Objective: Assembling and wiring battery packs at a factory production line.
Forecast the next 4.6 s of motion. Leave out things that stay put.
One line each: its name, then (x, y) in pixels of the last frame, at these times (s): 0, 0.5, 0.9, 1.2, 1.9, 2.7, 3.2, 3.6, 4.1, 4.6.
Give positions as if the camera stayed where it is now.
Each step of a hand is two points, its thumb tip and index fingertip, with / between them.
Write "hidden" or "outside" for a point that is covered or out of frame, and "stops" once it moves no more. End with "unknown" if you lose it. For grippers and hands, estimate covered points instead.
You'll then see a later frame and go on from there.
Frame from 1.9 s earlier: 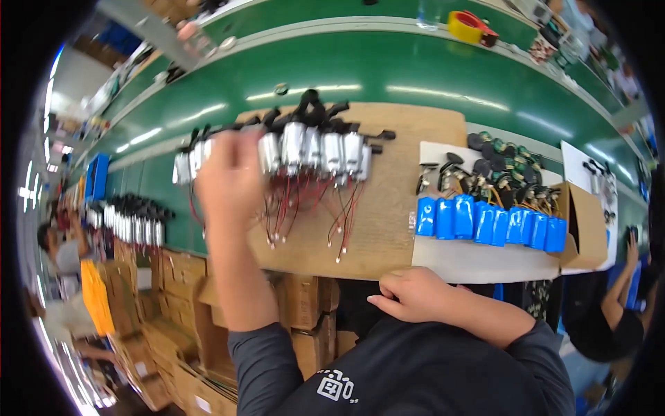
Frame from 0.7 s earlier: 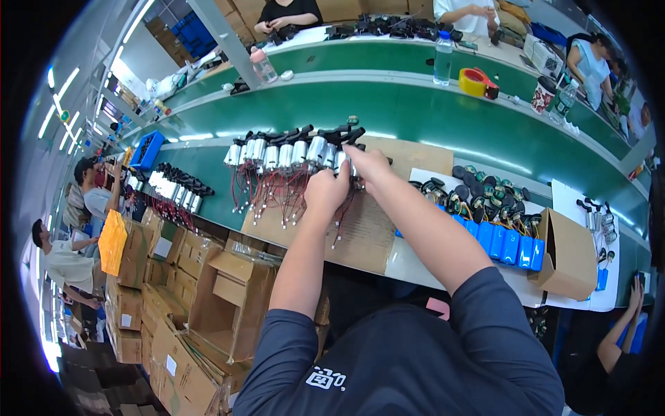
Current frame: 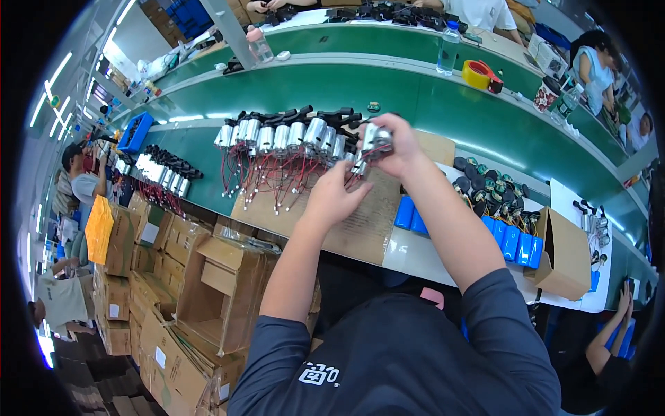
pair of silver motors with red wires: (376, 139) (412, 164) (413, 175) (422, 155) (425, 169) (388, 194) (371, 189) (380, 195) (380, 177) (377, 182)
left hand: (361, 178)/(349, 172) (335, 207)/(332, 202) (342, 202)/(341, 195) (346, 213)/(349, 200) (360, 220)/(363, 211) (366, 254)/(365, 248) (380, 227)/(363, 201) (379, 199)/(367, 177) (390, 195)/(386, 164) (387, 197)/(381, 172)
right hand: (373, 119)/(365, 122) (417, 150)/(392, 137) (414, 175)/(395, 144) (424, 148)/(427, 126) (429, 165)/(427, 140) (379, 190)/(383, 177) (369, 193)/(376, 186) (394, 188)/(403, 177) (419, 184)/(408, 172) (417, 234)/(415, 199)

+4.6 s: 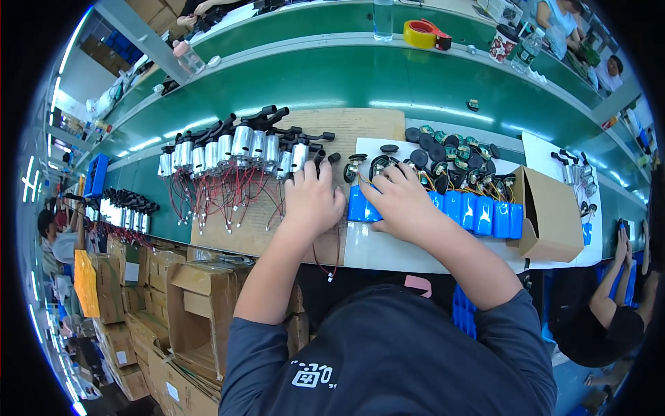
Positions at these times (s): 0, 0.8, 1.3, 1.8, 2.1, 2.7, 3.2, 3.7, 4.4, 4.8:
blue battery pack with round switch board: (393, 203) (412, 200) (373, 254) (368, 247) (372, 261) (357, 239) (341, 221) (365, 230) (365, 234) (360, 231)
blue battery pack with round switch board: (414, 205) (427, 211) (388, 254) stops
left hand: (336, 189)/(325, 164) (322, 193)/(324, 177) (326, 269)/(335, 251) (323, 262)/(328, 249) (320, 249)/(320, 239) (347, 232)/(342, 224) (309, 207)/(320, 205) (327, 217)/(340, 223) (346, 213)/(351, 217) (338, 210)/(341, 209)
right hand: (377, 222)/(365, 186) (394, 226)/(413, 171) (380, 274)/(365, 239) (361, 261)/(345, 240) (355, 248)/(345, 235) (354, 211)/(349, 202) (359, 198)/(350, 198) (345, 184)/(336, 185) (343, 193)/(335, 191) (344, 188)/(337, 186)

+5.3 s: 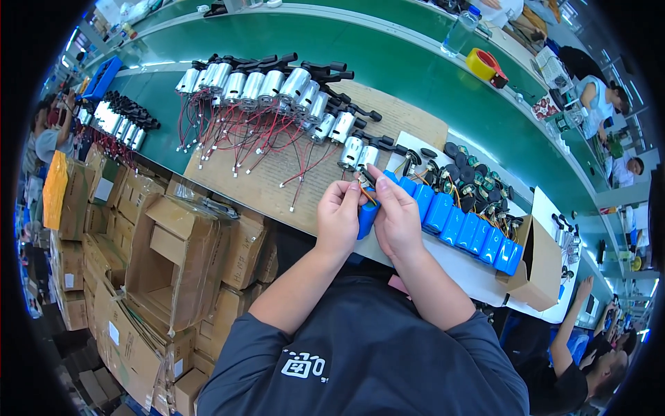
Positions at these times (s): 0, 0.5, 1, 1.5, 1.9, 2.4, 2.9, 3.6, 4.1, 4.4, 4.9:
blue battery pack with round switch board: (366, 219) (370, 219) (371, 213) (372, 211) (374, 219) (372, 220) (371, 208) (380, 208) (387, 215) (384, 206) (371, 220)
blue battery pack with round switch board: (407, 253) (407, 253) (407, 253) (407, 253) (407, 253) (407, 253) (407, 253) (407, 253) (407, 253) (402, 242) (394, 226)
left hand: (355, 183)/(360, 189) (361, 186)/(366, 189) (360, 185)/(365, 188) (364, 186)/(368, 189) (372, 191)/(377, 192) (370, 192)/(375, 194) (357, 194)/(362, 196) (365, 194)/(367, 192) (332, 219)/(333, 202) (323, 243)/(337, 230) (329, 245)/(336, 234)
right hand: (384, 178)/(372, 164) (387, 174)/(371, 165) (387, 180)/(374, 167) (387, 178)/(372, 169) (398, 176)/(379, 168) (390, 179)/(373, 173) (376, 196)/(375, 171) (374, 194)/(380, 174) (386, 186)/(385, 177) (380, 184)/(384, 172) (364, 216)/(367, 206)

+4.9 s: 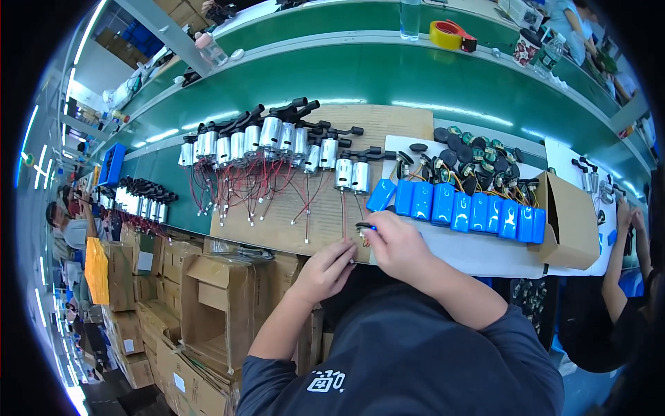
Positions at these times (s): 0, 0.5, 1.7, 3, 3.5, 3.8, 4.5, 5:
pair of silver motors with red wires: (352, 175) (352, 175) (352, 175) (352, 175) (352, 175) (334, 174) (335, 174) (352, 174)
blue battery pack with round switch board: (378, 231) (386, 251) (386, 251) (386, 251) (386, 251) (370, 254) (372, 251) (373, 249)
blue battery pack with round switch board: (396, 231) (388, 219) (377, 209) (374, 213) (377, 204) hidden hidden hidden
left hand: (351, 263)/(353, 252) (341, 239)/(342, 237) (376, 202)/(378, 203) (368, 195)/(372, 195) (360, 190)/(357, 182) (342, 175)/(320, 156) (345, 178)/(322, 134) (364, 180)/(325, 141)
right hand: (370, 229)/(370, 219) (356, 228)/(356, 219) (394, 198)/(388, 186) (382, 196)/(378, 179) (386, 192)/(383, 175) (357, 222)/(354, 206) (358, 230)/(357, 214) (373, 235)/(369, 220)

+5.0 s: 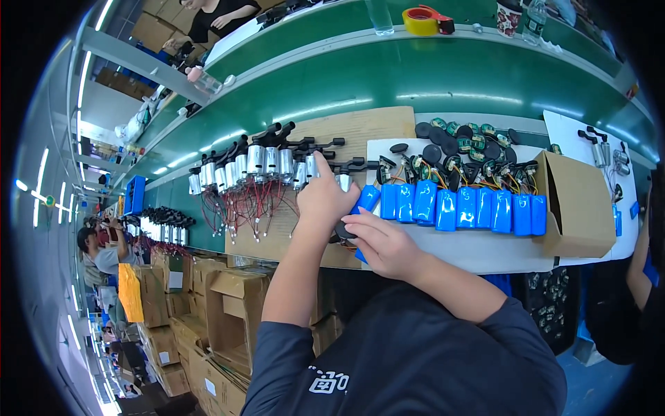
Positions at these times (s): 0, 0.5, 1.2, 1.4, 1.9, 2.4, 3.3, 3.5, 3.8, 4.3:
pair of silver motors with red wires: (341, 182) (320, 184) (303, 142) (492, 107) (584, 131) (582, 142) (590, 143) (588, 142) (583, 137) (586, 133)
blue battery pack with round switch board: (364, 254) (365, 253) (442, 283) (544, 295) (601, 238) (600, 231) (599, 236) (604, 237) stops
blue battery pack with round switch board: hidden (360, 234) (447, 262) (558, 281) (613, 228) stops
left hand: (353, 187)/(312, 154) (328, 182)/(308, 169) (276, 127)/(309, 111) (510, 80)/(504, 92) (595, 134)/(575, 123) (595, 143)/(567, 126) (599, 160)/(606, 147) (600, 160)/(606, 151) (590, 151)/(592, 130) (596, 156)/(590, 126)
right hand: (358, 241)/(350, 228) (364, 259)/(347, 224) (429, 278)/(428, 248) (543, 289)/(545, 261) (610, 217)/(605, 214) (595, 232)/(605, 219) (594, 234)/(603, 224) (599, 235)/(608, 227) (624, 165)/(623, 155) (591, 132)/(590, 124)

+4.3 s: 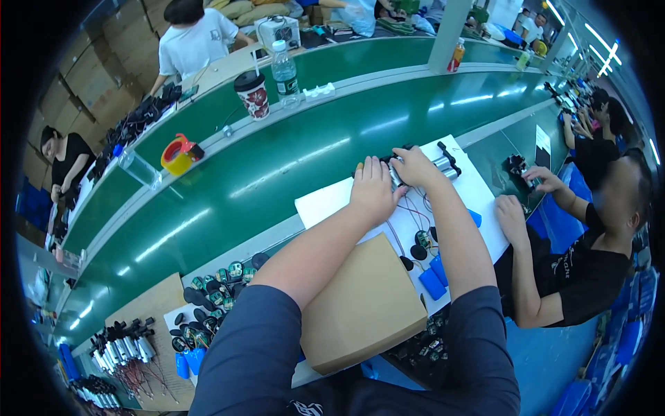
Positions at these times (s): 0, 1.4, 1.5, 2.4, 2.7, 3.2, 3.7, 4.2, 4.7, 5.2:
small brown cardboard box with lid: (359, 304) (336, 300) (372, 312) (338, 306) (340, 315) stops
pair of silver motors with red wires: (144, 349) (144, 349) (144, 349) (144, 349) (144, 349) (144, 349) (144, 343) (144, 335) (174, 371) (176, 371)
left hand: (401, 189)/(382, 161) (316, 314)/(286, 244) (351, 347)/(324, 274) (339, 325)/(334, 303) (247, 363)/(243, 363) (150, 359)/(143, 352) (122, 347)/(110, 341) (99, 321)/(106, 323) (175, 367)/(184, 368) (177, 365)/(169, 369)
right hand: (390, 163)/(390, 151) (447, 259)/(448, 237) (475, 271)/(474, 257) (278, 237)/(284, 225) (243, 261)/(242, 245) (161, 354)/(162, 338) (140, 339)/(151, 335) (141, 324)/(142, 329) (175, 372)/(176, 360) (194, 374)/(186, 355)

